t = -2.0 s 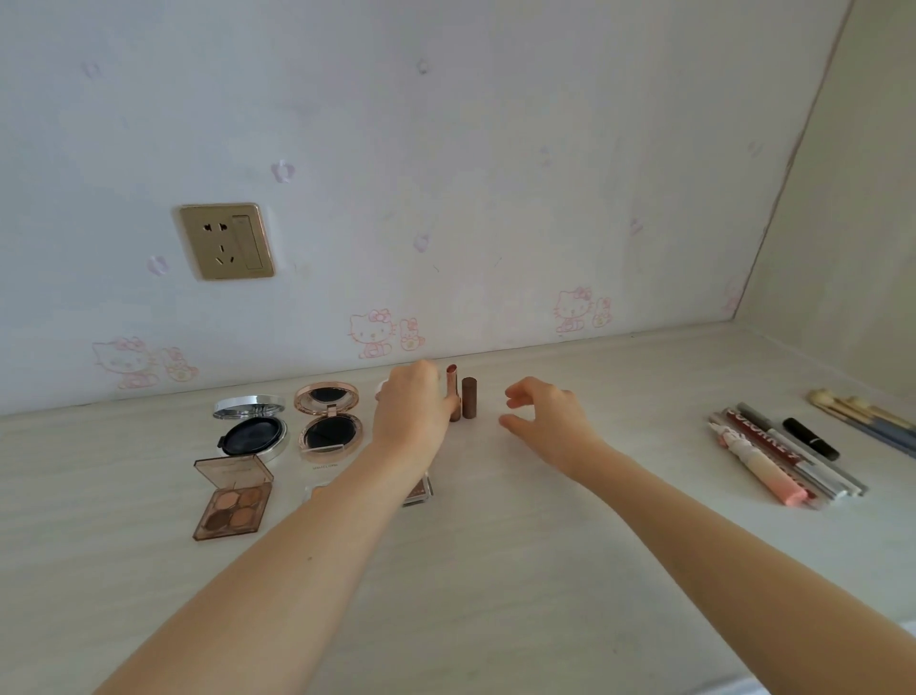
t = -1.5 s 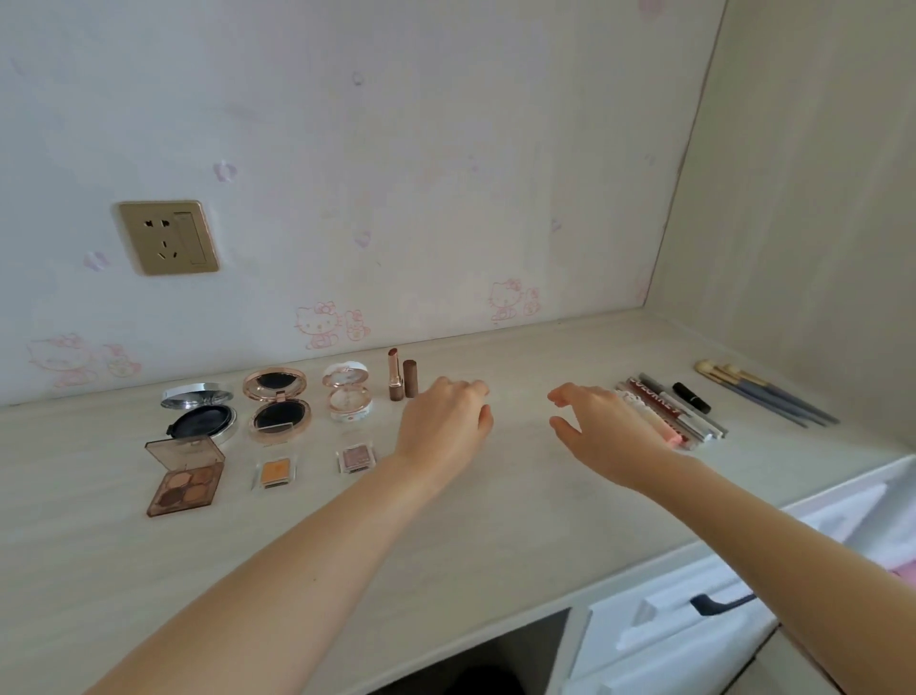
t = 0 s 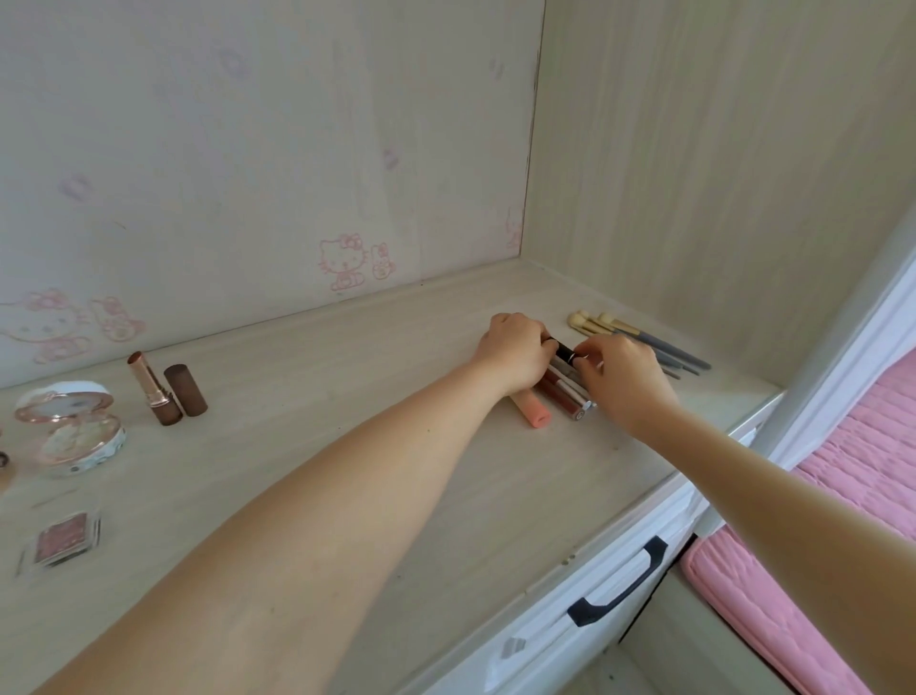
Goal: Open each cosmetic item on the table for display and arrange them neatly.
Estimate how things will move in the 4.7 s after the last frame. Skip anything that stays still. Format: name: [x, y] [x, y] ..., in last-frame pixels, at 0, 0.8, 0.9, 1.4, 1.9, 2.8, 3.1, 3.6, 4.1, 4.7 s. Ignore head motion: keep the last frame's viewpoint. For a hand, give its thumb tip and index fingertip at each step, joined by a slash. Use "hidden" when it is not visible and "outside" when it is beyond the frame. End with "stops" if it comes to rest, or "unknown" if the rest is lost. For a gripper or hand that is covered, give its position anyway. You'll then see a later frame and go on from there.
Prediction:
black lipstick: [572, 360] [415, 364] [378, 383] [174, 511] outside outside outside outside outside outside
black lipstick cap: [560, 348] [400, 332] [364, 346] [193, 452] [51, 615] outside outside outside outside outside
left hand: [548, 336]/[546, 344] [396, 336]/[405, 343] [359, 353]/[370, 360] [188, 474]/[193, 476] [34, 626]/[32, 606] outside outside outside outside outside
right hand: [582, 355]/[577, 352] [427, 373]/[429, 363] [386, 394]/[396, 363] [236, 509]/[202, 402] [69, 611]/[84, 587] outside outside outside outside outside

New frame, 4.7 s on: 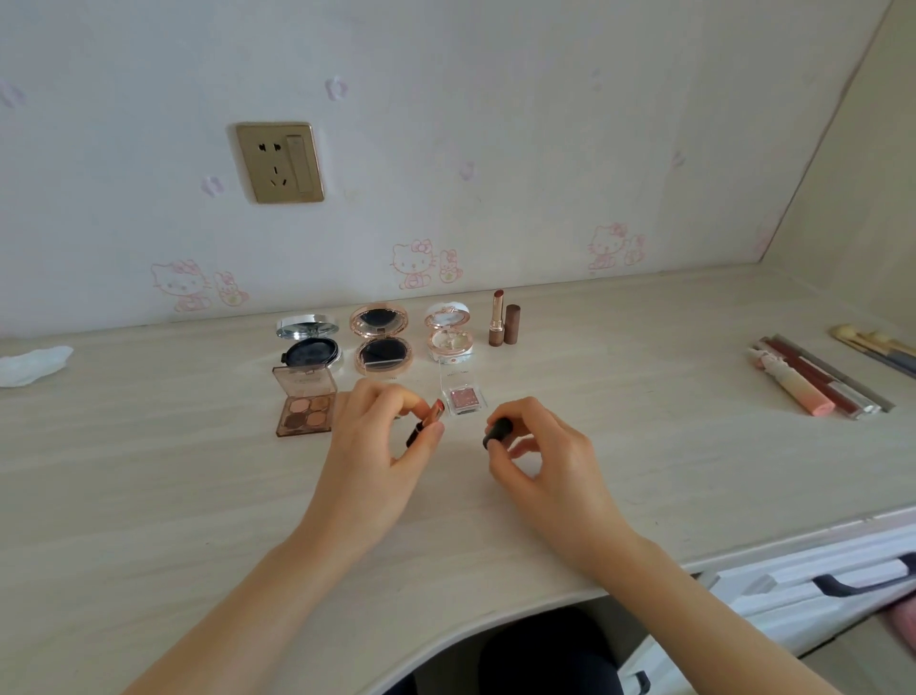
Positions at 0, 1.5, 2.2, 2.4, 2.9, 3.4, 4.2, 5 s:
black lipstick: [425, 423] [503, 348] stops
black lipstick cap: [498, 433] [523, 345] stops
pink lip gloss with bunny cap: [794, 383] [794, 383] [794, 383] [794, 383] [794, 383] [794, 383] [795, 384] [660, 353]
left hand: [438, 428]/[432, 418] [491, 345]/[495, 337] [497, 333]/[491, 328] [490, 327]/[485, 321] [577, 356]/[577, 344] [723, 378]/[716, 365] [773, 345]/[753, 333] [645, 326]/[606, 286]
right hand: [492, 442]/[489, 428] [528, 351]/[525, 342] [534, 350]/[534, 333] [553, 346]/[546, 332] [640, 384]/[627, 355] [826, 406]/[813, 383] [811, 390]/[817, 400] [672, 389]/[682, 368]

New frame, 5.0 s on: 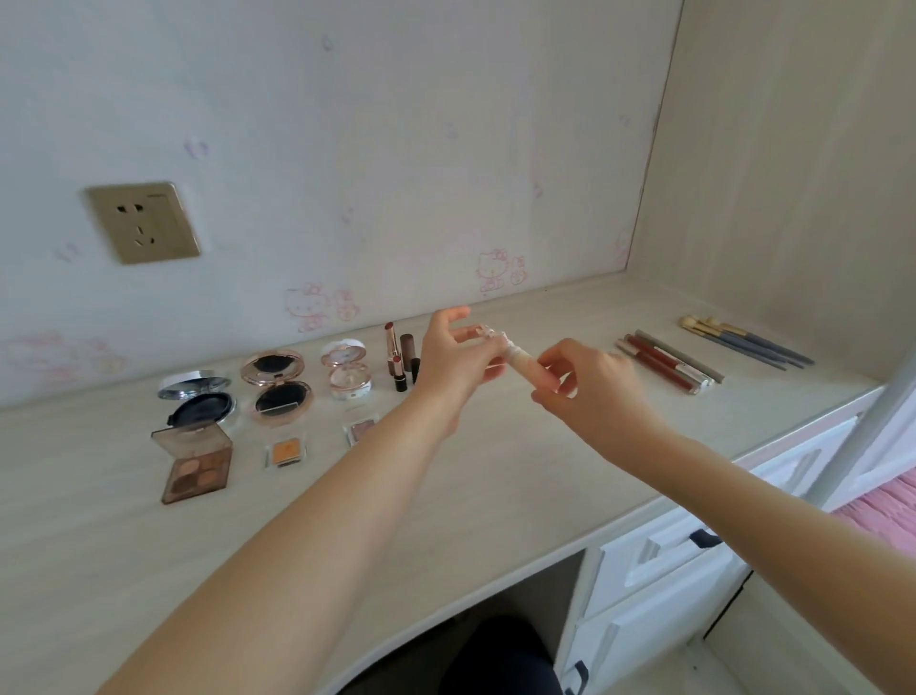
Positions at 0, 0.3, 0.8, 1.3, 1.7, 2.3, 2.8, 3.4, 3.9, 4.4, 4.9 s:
pink lip gloss with bunny cap: [522, 363] [419, 396] [300, 436] [294, 451] [301, 463] [333, 456] [332, 461] stops
left hand: [506, 340]/[472, 309] [403, 381]/[384, 360] [312, 445]/[289, 395] [302, 455]/[283, 409] [310, 467]/[308, 429] [327, 478]/[313, 467] [347, 493]/[327, 470] [338, 484]/[329, 473] [340, 489]/[330, 475] stops
right hand: [535, 393]/[541, 372] [433, 429]/[439, 405] [300, 484]/[326, 459] [293, 509]/[301, 473] [313, 461]/[306, 448] [319, 444]/[334, 446] [322, 455]/[340, 452] [331, 458]/[345, 434] [331, 464]/[336, 438] [332, 460]/[347, 437] [339, 465]/[344, 428]

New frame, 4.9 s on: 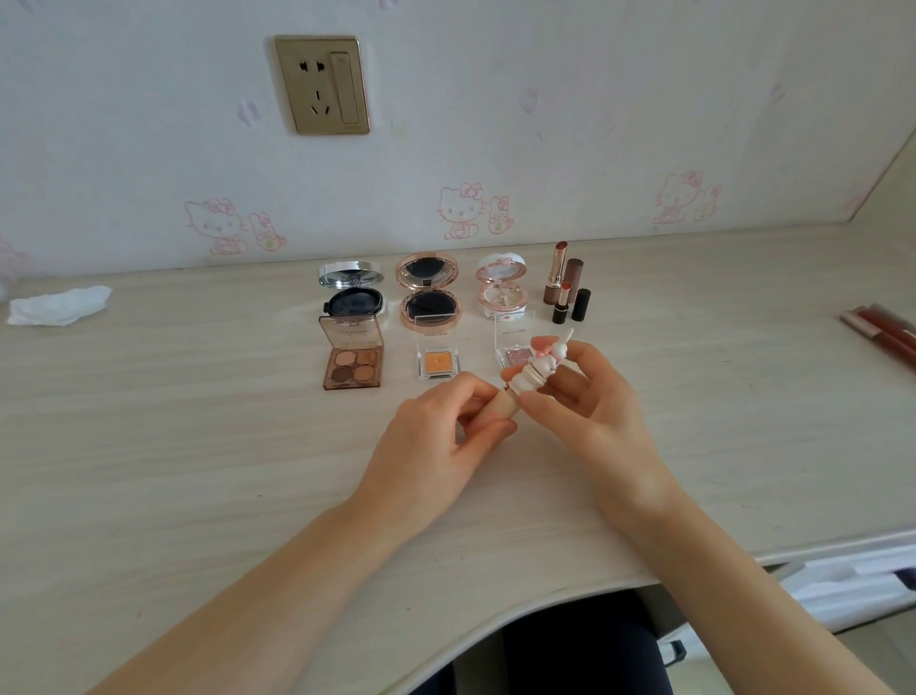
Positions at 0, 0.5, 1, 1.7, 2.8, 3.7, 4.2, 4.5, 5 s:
pink lip gloss with bunny cap: [512, 391] [516, 395] [516, 392] [527, 390] [596, 385] [573, 377] stops
left hand: [516, 422]/[502, 404] [514, 422]/[500, 404] [514, 422]/[500, 404] [527, 429]/[508, 392] [623, 444]/[624, 395] [607, 425]/[608, 386] [609, 422]/[605, 387] [649, 389]/[649, 359] [842, 367]/[838, 346]
right hand: [519, 394]/[527, 354] [522, 383]/[535, 355] [520, 381]/[536, 342] [548, 377]/[555, 344] [597, 349]/[586, 339] [561, 355]/[567, 355] [598, 343]/[593, 341] [682, 362]/[675, 347] [899, 394]/[883, 369]

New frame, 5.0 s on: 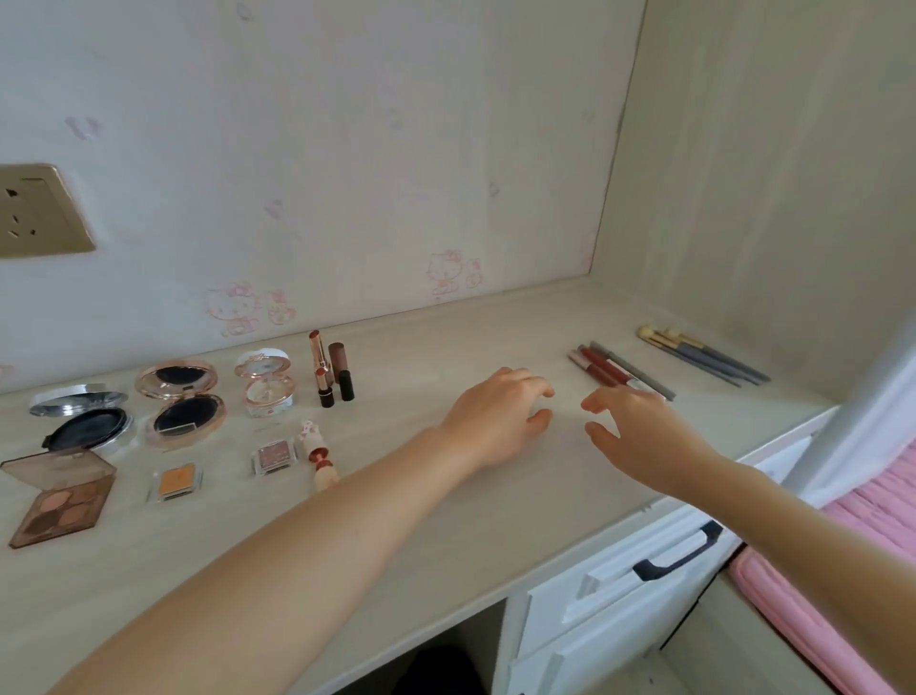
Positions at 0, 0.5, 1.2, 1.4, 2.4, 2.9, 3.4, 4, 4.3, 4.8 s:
brown lettered lip gloss with metallic cap: [601, 377] [613, 384] [570, 369] [529, 375] [253, 418] [201, 501] [185, 556] stops
left hand: [545, 404]/[548, 386] [589, 371]/[575, 342] [539, 353]/[525, 330] [501, 355]/[485, 335] [256, 416]/[265, 404] [212, 508]/[230, 476] [174, 573]/[175, 556] [176, 565]/[173, 551] [175, 564]/[190, 535] [173, 565]/[188, 537]
right hand: [586, 419]/[579, 399] [632, 397]/[631, 384] [607, 393]/[601, 375] [571, 410]/[559, 385] [283, 485]/[289, 478] [233, 464]/[239, 487] [251, 543]/[249, 530] [218, 551]/[237, 507] [244, 548]/[242, 513] [215, 555]/[238, 502]

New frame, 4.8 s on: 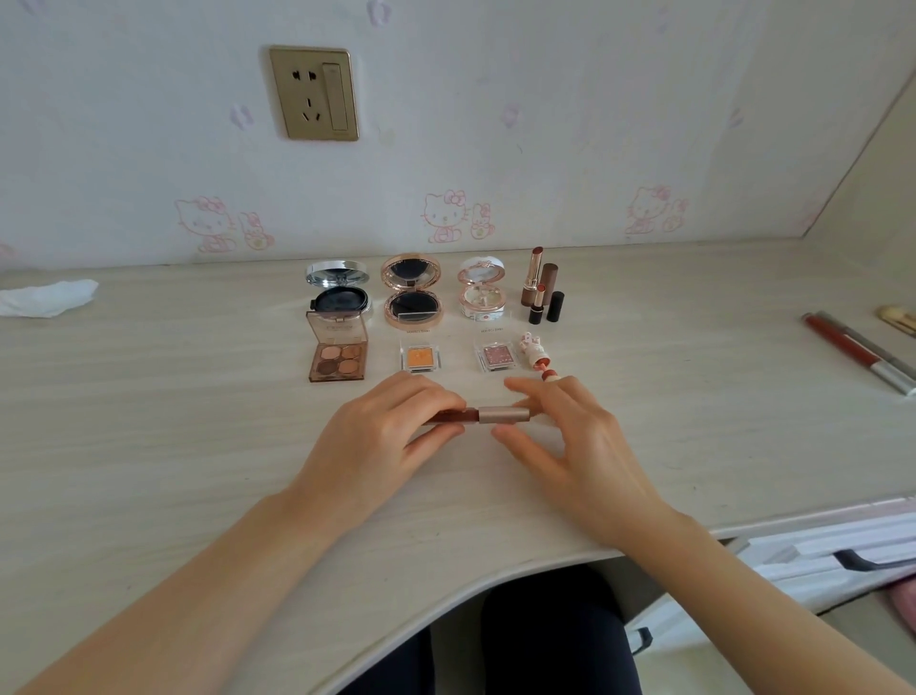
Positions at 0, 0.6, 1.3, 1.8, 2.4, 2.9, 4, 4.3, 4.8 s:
brown lettered lip gloss with metallic cap: [459, 416] [463, 409] [533, 392] [623, 389] [602, 385] [581, 397] [565, 369] stops
left hand: [459, 424]/[459, 405] [454, 418]/[454, 401] [519, 433]/[533, 386] [635, 443]/[633, 401] [639, 459]/[617, 401] [625, 451]/[604, 413] [644, 422]/[632, 401] [721, 382]/[729, 371] [821, 335]/[824, 319]
right hand: [501, 424]/[502, 387] [518, 414]/[514, 400] [603, 343]/[593, 320] [650, 313]/[631, 299] [590, 303]/[576, 300] [547, 322]/[541, 322] [684, 381]/[664, 363] [795, 404]/[774, 384] outside/[913, 367]

